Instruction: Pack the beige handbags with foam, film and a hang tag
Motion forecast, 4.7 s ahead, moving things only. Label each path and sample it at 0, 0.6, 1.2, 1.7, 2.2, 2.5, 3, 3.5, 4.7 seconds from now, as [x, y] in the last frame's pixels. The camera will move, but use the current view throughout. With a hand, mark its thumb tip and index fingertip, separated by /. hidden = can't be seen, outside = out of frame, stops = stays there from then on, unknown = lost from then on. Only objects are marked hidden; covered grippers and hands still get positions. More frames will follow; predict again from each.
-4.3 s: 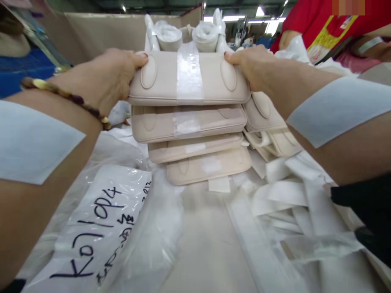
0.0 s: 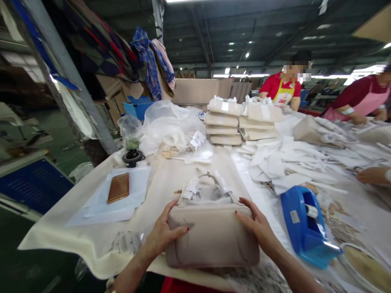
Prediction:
beige handbag with wrapped handles: [212, 226] [213, 223] [212, 219] [209, 224] [212, 226] [212, 227] [211, 222] [208, 218] [210, 214]
left hand: [185, 228]/[177, 201] [192, 216]/[184, 204] [194, 209]/[186, 210] [192, 205]/[185, 200] [194, 189]/[188, 185] [220, 212]/[219, 207] [219, 211]/[218, 210] [214, 211]/[219, 207] [212, 182]/[212, 186]
right hand: [240, 210]/[240, 200] [240, 204]/[236, 205] [231, 210]/[236, 214] [230, 206]/[232, 213] [229, 204]/[233, 213] [228, 203]/[232, 207] [222, 188]/[222, 195] [227, 221]/[218, 207] [372, 273]/[365, 267]

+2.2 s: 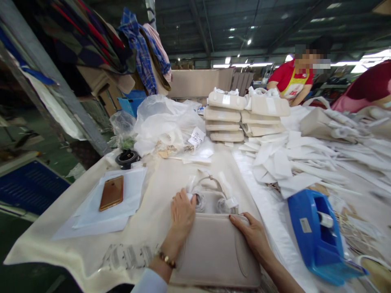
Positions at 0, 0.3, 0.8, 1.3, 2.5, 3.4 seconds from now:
beige handbag with wrapped handles: [213, 240] [212, 241] [211, 235] [208, 229] [210, 223] [213, 222]
left hand: [192, 196]/[186, 191] [221, 223]/[220, 216] [220, 222]/[219, 219] [215, 222]/[220, 216] [212, 186]/[213, 190] [213, 188]/[213, 193]
right hand: [231, 216]/[236, 224] [230, 214]/[235, 217] [224, 196]/[223, 203] [229, 232]/[219, 217] outside/[389, 290] [260, 206]/[255, 208]

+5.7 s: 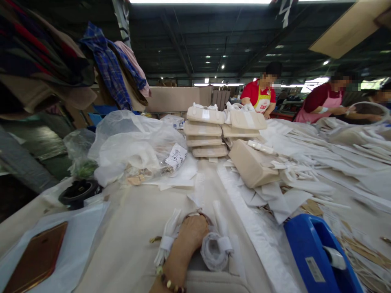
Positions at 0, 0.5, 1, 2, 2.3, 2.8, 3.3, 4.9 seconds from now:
beige handbag with wrapped handles: [199, 277] [200, 257] [199, 273] outside stops
translucent film strip: hidden [198, 201] [197, 206] [192, 205] [196, 259] outside outside outside
left hand: [202, 224]/[203, 227] [199, 222]/[205, 208] unknown

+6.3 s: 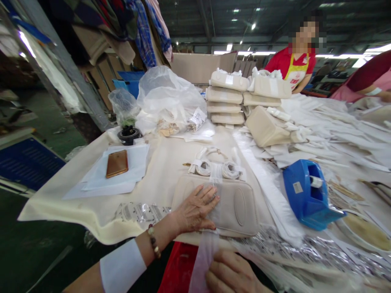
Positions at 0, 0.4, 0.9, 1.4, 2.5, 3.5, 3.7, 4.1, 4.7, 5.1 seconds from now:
translucent film strip: [209, 232] [216, 199] [216, 199] [218, 197] [218, 195] [215, 196] [216, 194] [214, 200] [215, 199] [214, 192]
left hand: [215, 231]/[219, 200] [212, 222]/[211, 216] [207, 224]/[206, 227] [214, 204]/[219, 195] [217, 201]/[224, 193] [216, 204]/[219, 193] [218, 205]/[220, 192] [217, 205]/[220, 191] [218, 205]/[219, 192] [214, 200]/[214, 190]
right hand: [208, 281]/[204, 284] [218, 187]/[224, 197] [219, 183]/[222, 192] [222, 181]/[223, 187] unknown

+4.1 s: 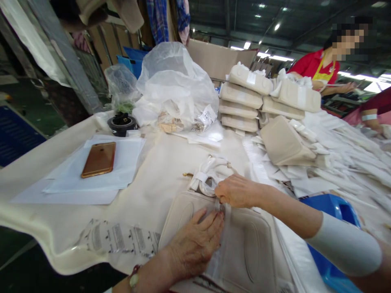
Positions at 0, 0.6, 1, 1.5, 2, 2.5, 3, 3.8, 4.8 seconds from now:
translucent film strip: [218, 236] [216, 229] [215, 216] [206, 217] [203, 213] [204, 210] [214, 223] [221, 236] [217, 226]
piece of clear tape: hidden hidden hidden hidden outside outside [307, 262] [223, 213] hidden
right hand: [223, 199]/[223, 203] [225, 183]/[224, 181] [229, 249]/[210, 232] outside outside outside unknown

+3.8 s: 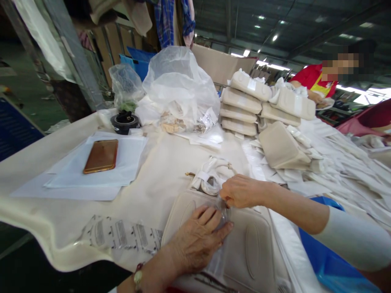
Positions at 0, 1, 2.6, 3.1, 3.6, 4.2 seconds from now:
translucent film strip: [220, 236] [216, 226] [206, 192] [206, 192] [209, 217] [210, 217]
right hand: [229, 201]/[229, 204] [228, 189]/[226, 184] unknown

